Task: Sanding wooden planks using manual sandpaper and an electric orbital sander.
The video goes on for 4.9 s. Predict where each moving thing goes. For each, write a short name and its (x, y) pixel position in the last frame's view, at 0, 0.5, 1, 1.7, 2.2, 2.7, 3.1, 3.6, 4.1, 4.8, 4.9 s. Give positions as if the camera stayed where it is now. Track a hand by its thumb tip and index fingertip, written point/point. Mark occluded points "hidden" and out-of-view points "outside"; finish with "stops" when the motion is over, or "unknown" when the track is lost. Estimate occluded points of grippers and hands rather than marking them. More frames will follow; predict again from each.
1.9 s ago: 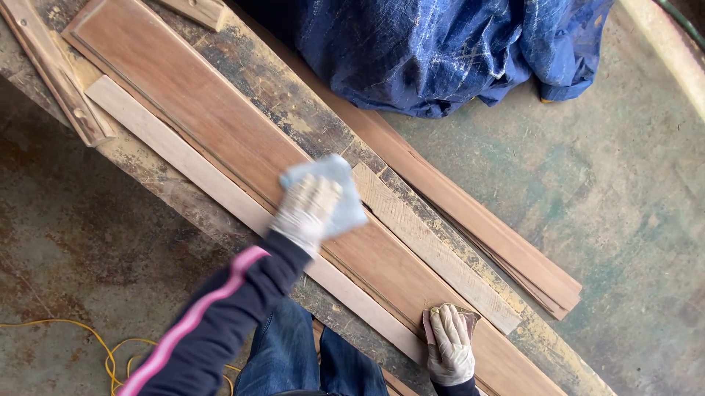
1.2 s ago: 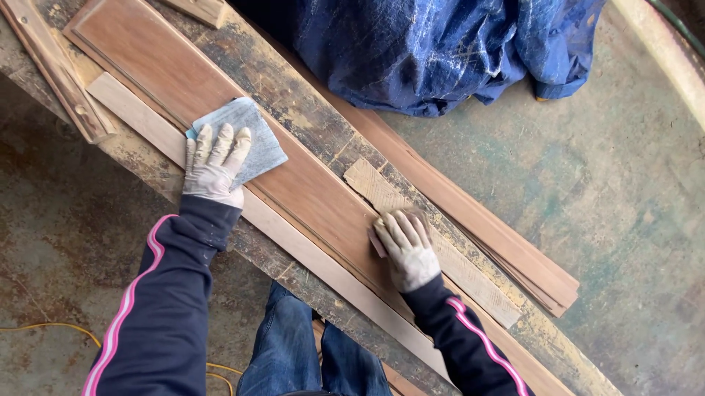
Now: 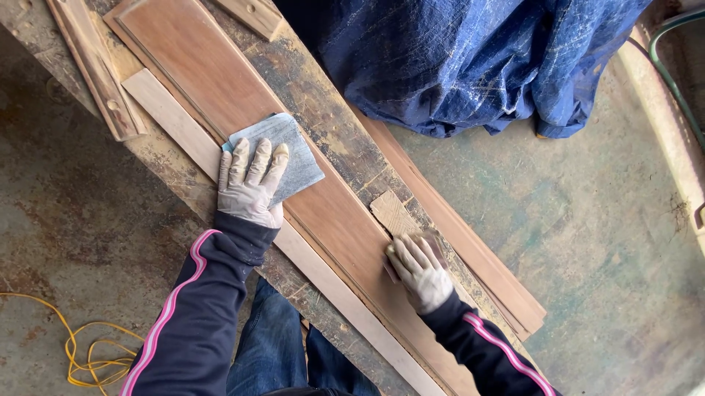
folded brown sandpaper: (413, 255) (442, 299) (414, 259) (437, 286) (446, 296) (388, 245) (383, 261) (401, 301) (411, 332) (409, 312) (365, 259)
right hand: (405, 274)/(390, 247) (429, 309)/(418, 289) (406, 279)/(390, 254) (431, 302)/(413, 282) (432, 312)/(426, 291) (371, 265)/(365, 234) (367, 280)/(359, 253) (388, 321)/(377, 294) (388, 347)/(385, 324) (387, 327)/(384, 299) (349, 278)/(339, 247)

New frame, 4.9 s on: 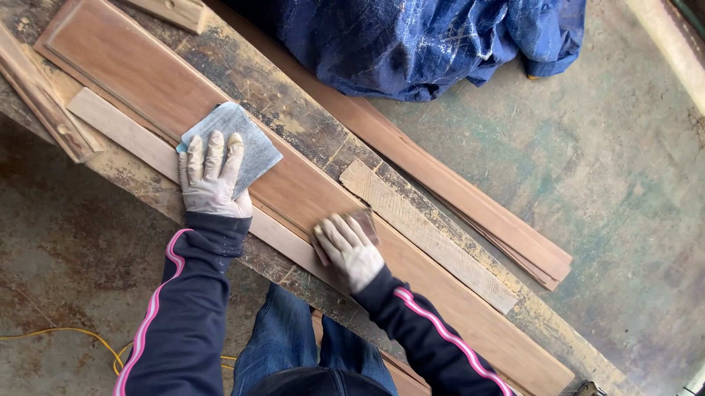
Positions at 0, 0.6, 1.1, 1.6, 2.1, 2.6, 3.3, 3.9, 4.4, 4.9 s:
light blue-gray cloth pad: (232, 147) (233, 152) (441, 313) (408, 268) (264, 170) stops
folded brown sandpaper: (346, 232) (348, 217) (483, 351) (497, 352) (394, 260) (382, 255) (357, 210) (358, 217) (344, 232) (335, 229)
left hand: (245, 182)/(237, 138) (246, 192)/(236, 141) (420, 324)/(441, 302) (398, 292)/(415, 262) (274, 205)/(273, 165) (283, 210)/(277, 166) stops
right hand: (334, 253)/(317, 224) (335, 241)/(319, 207) (460, 355)/(469, 336) (481, 357)/(489, 338) (374, 276)/(384, 241) (370, 273)/(371, 236) (348, 233)/(345, 195) (346, 237)/(344, 201) (329, 249)/(332, 213) (318, 246)/(322, 206)

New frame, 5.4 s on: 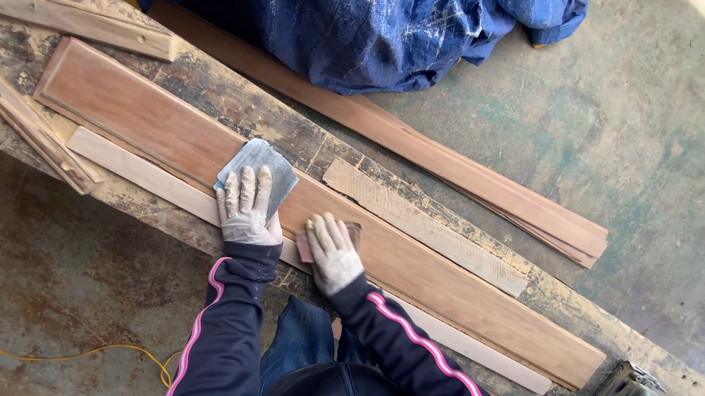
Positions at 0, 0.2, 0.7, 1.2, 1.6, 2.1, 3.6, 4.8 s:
light blue-gray cloth pad: (257, 176) (256, 176) (257, 175) (256, 176) (257, 180) (444, 317) (284, 210) (286, 206)
folded brown sandpaper: (328, 240) (345, 249) (330, 234) (320, 239) (326, 236) (524, 336) (379, 267) (416, 294)
left hand: (278, 211)/(264, 169) (278, 211)/(263, 169) (278, 211)/(264, 169) (277, 211)/(263, 170) (279, 213)/(265, 173) (429, 332)/(450, 312) (292, 243)/(292, 207) (293, 235)/(294, 202)
right hand: (316, 258)/(310, 222) (340, 271)/(328, 238) (321, 255)/(310, 221) (317, 264)/(298, 233) (322, 260)/(306, 226) (500, 331)/(508, 318) (361, 287)/(366, 255) (406, 313)/(417, 282)

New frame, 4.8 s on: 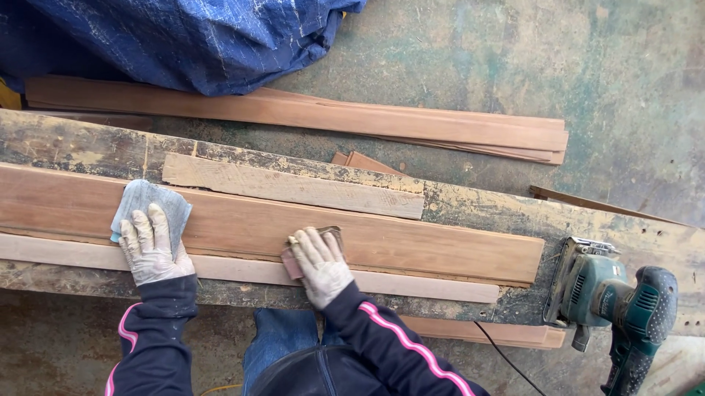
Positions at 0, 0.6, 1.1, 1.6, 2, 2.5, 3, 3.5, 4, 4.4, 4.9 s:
light blue-gray cloth pad: (151, 215) (154, 215) (179, 213) (167, 208) outside outside outside outside outside outside (211, 239)
folded brown sandpaper: (312, 250) (387, 267) (271, 247) (144, 223) (28, 201) (54, 211) outside outside (60, 213) (4, 199) (258, 259)
left hand: (179, 240)/(156, 208) (182, 239)/(155, 207) (211, 243)/(178, 209) (177, 232)/(165, 201) outside outside outside outside outside outside (197, 252)/(203, 220)
right hand: (312, 273)/(304, 237) (374, 276)/(371, 251) (273, 274)/(255, 243) unknown

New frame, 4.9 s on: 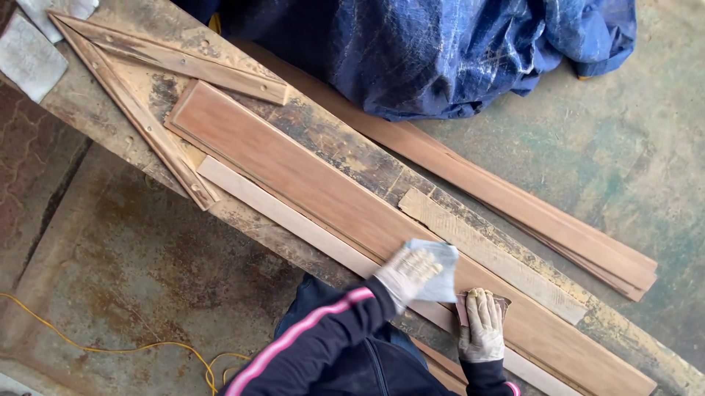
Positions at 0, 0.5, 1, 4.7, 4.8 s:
light blue-gray cloth pad: (430, 271) (312, 195) (225, 203) outside outside
folded brown sandpaper: (480, 308) (422, 275) (425, 283) outside outside
wide reddish wooden plank: (402, 240) (402, 240) (402, 240) (438, 262) (439, 263)
left hand: (408, 274)/(428, 252) (317, 216)/(310, 188) (235, 224)/(222, 191) (288, 159)/(255, 137) (289, 169)/(260, 144)
right hand: (465, 317)/(472, 293) (411, 288)/(408, 258) (416, 280)/(422, 262) unknown

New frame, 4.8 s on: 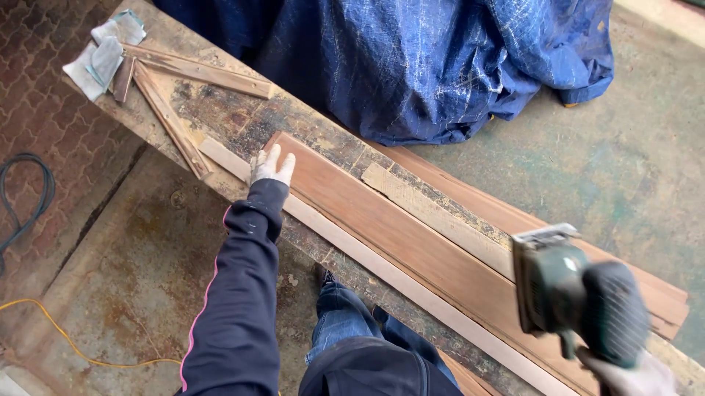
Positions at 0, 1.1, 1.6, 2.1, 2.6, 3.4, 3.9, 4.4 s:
wide reddish wooden plank: (430, 259) (452, 292) stops
teal electric orbital sander: (575, 295) (393, 258) (384, 249) (349, 232) (299, 206) (253, 181) (255, 175) (345, 222)
left hand: (294, 160)/(276, 146) (399, 236)/(388, 234) (386, 224)/(378, 227) (344, 203)/(338, 206) (294, 173)/(292, 177) (245, 148)/(246, 154) (247, 141)/(248, 146) (341, 186)/(338, 187)
right hand: (582, 335)/(584, 307) (404, 288)/(429, 278) (390, 281)/(413, 270) (358, 262)/(375, 247) (301, 231)/(325, 221) (254, 205)/(278, 192) (257, 198)/(281, 187) (349, 246)/(373, 239)

